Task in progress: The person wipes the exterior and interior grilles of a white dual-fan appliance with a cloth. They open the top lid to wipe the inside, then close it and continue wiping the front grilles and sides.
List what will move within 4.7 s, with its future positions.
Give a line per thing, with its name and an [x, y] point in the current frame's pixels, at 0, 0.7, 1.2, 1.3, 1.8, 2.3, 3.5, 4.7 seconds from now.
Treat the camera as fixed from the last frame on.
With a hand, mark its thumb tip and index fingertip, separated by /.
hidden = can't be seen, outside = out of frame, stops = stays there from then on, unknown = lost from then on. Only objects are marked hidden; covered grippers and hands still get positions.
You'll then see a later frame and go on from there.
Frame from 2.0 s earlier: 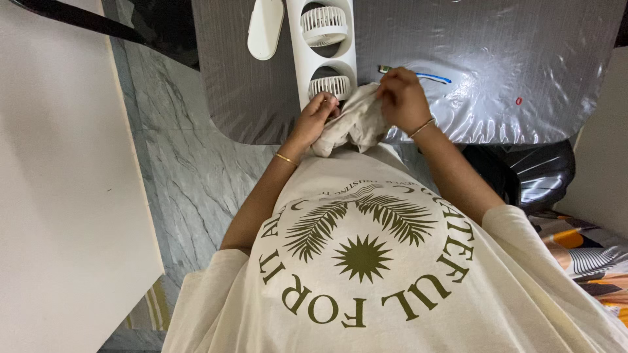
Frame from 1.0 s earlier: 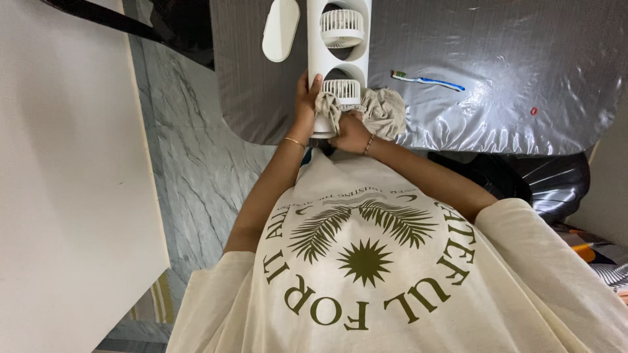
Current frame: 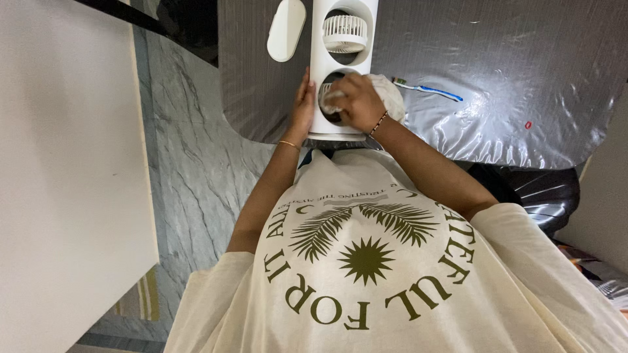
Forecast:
off-white cleaning cloth: [385, 98] [378, 94] [378, 93] [379, 92] [379, 90] [385, 114] [396, 95] [392, 100]
left hand: [311, 81]/[309, 69] [314, 82]/[311, 69] [317, 84]/[313, 73] [317, 86]/[313, 73] [317, 86]/[312, 73] [329, 86]/[315, 75] [352, 110]/[313, 60] [346, 106]/[303, 66]
right hand: [341, 107]/[328, 101] [326, 105]/[326, 99] [327, 111]/[318, 89] [328, 106]/[325, 83] [328, 101]/[329, 79] [376, 100]/[384, 81] [363, 109]/[368, 87] [355, 103]/[343, 80]

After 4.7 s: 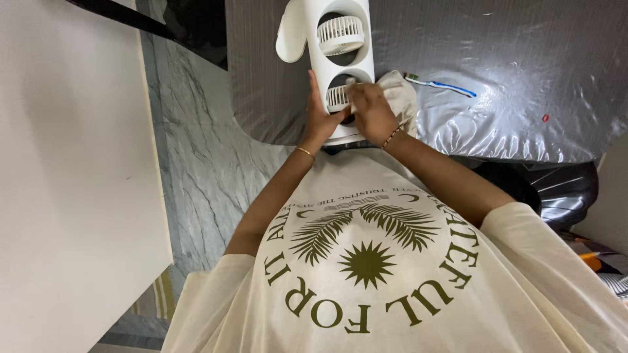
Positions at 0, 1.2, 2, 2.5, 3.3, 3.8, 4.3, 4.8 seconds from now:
off-white cleaning cloth: [398, 100] [405, 98] [398, 104] [393, 102] [384, 106] stops
left hand: [351, 106]/[308, 67] [337, 98]/[342, 109] [340, 123]/[323, 90] [336, 97]/[320, 87] [322, 94]/[321, 90] [318, 92]/[321, 88] [321, 93]/[327, 96] [322, 92]/[323, 88]
right hand: [361, 104]/[348, 81] [369, 95]/[384, 95] [352, 128]/[363, 97] [351, 102]/[365, 94] [334, 109]/[328, 92] [336, 95]/[331, 87] [337, 108]/[331, 99] [335, 108]/[330, 101]

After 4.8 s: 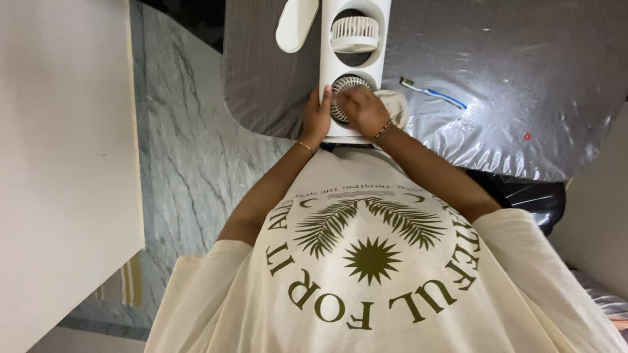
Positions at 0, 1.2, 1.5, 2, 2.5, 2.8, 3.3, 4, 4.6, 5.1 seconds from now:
off-white cleaning cloth: [392, 107] [400, 105] [397, 123] [407, 113] [405, 112] [406, 111] [405, 108] stops
right hand: [341, 104]/[337, 97] [364, 117]/[355, 108] [368, 90]/[363, 79] [374, 94]/[374, 89] [370, 95]/[370, 85] [371, 89]/[372, 87] [367, 91]/[368, 82] [367, 85]/[364, 79] [359, 102]/[351, 84] [356, 103]/[349, 85]

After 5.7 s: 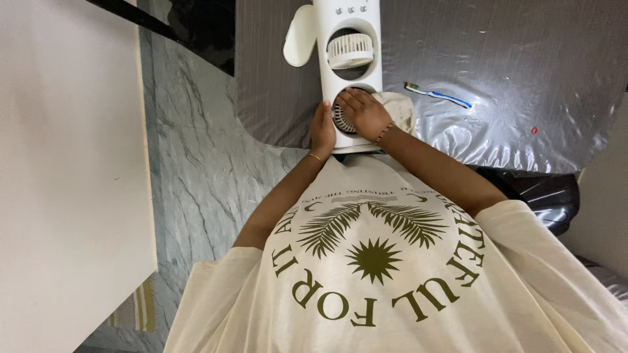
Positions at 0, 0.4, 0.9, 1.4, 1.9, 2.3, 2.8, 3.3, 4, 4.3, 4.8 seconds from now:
white dual-fan appliance: [351, 75] [353, 77] [352, 78] [355, 71] [355, 71] [355, 71] [334, 70] [327, 71] [322, 73] [324, 72] [319, 70]
off-white cleaning cloth: [396, 112] [396, 112] [395, 115] [374, 118] [363, 115] [282, 74] [258, 91] [253, 92] [248, 96] stops
left hand: [326, 103]/[333, 102] [329, 103]/[334, 101] [328, 103]/[335, 103] [366, 131]/[348, 99] [333, 122]/[330, 97] [279, 97]/[257, 69] [303, 102]/[298, 95] [315, 100]/[315, 95] [305, 110]/[304, 103] [305, 113]/[305, 105] [308, 115]/[308, 110]
right hand: [350, 114]/[340, 99] [349, 116]/[343, 107] [348, 119]/[341, 112] [373, 104]/[379, 97] [397, 75]/[412, 77] [332, 91]/[341, 89] [343, 98]/[340, 87] [334, 119]/[333, 84] [331, 123]/[331, 86] [328, 123]/[330, 88] [328, 135]/[327, 86]

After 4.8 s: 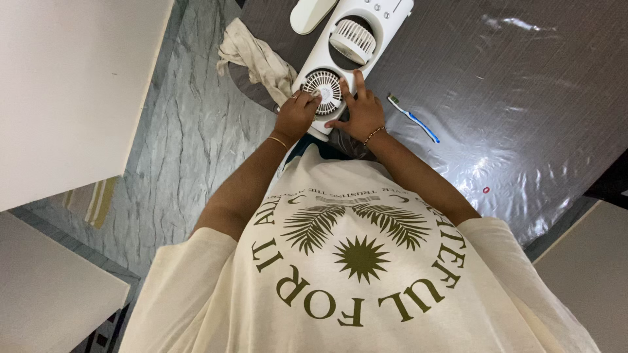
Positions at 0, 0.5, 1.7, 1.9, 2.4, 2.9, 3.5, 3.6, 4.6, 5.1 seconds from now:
white dual-fan appliance: [342, 62] [345, 62] [350, 65] [352, 63] [341, 59] [339, 68] [339, 76] [338, 75] [343, 83] [343, 80]
off-white cleaning cloth: [255, 59] [255, 61] [252, 58] [256, 56] [252, 64] [248, 70] [245, 77] stops
left hand: [315, 103]/[317, 99] [312, 108]/[314, 98] [297, 97]/[296, 92] [308, 108]/[302, 99] [309, 117]/[310, 110] [304, 115]/[299, 106] [284, 135]/[294, 118] [280, 138]/[291, 119] [290, 97]/[297, 85] [288, 117]/[301, 103]
right hand: [328, 130]/[343, 80] [330, 126]/[340, 80] [340, 112]/[339, 81] [332, 119]/[344, 80] [339, 109]/[335, 85] [311, 132]/[310, 111] [321, 133]/[316, 126] [322, 134]/[317, 128] [303, 100]/[309, 95] [306, 133]/[312, 127]

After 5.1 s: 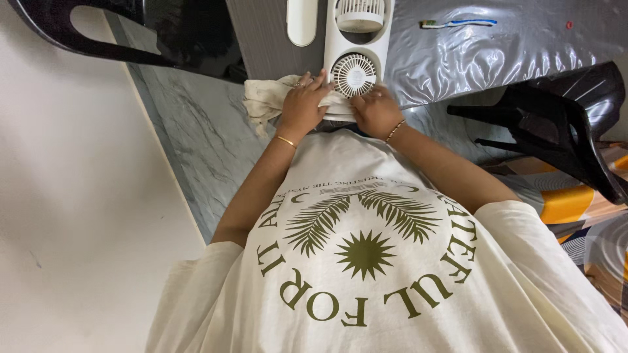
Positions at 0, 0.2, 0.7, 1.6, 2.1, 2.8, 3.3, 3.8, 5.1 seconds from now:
white dual-fan appliance: [357, 37] [354, 41] [354, 41] [359, 36] [365, 33] [366, 29] stops
off-white cleaning cloth: [271, 100] [270, 100] [271, 102] [276, 95] [279, 89] stops
left hand: [329, 106]/[332, 86] [338, 117]/[330, 86] [339, 120]/[330, 86] [342, 115]/[319, 71] [342, 112]/[319, 80] [341, 106]/[341, 85] [345, 107]/[346, 86] [345, 107]/[346, 86] [358, 106]/[345, 83]
right hand: [353, 109]/[355, 100] [368, 104]/[372, 97] [375, 90]/[371, 80] [337, 66]/[335, 64] [337, 66]/[330, 65] [350, 57]/[337, 59] [373, 50]/[366, 48] [352, 51]/[352, 46] [379, 63]/[375, 56]

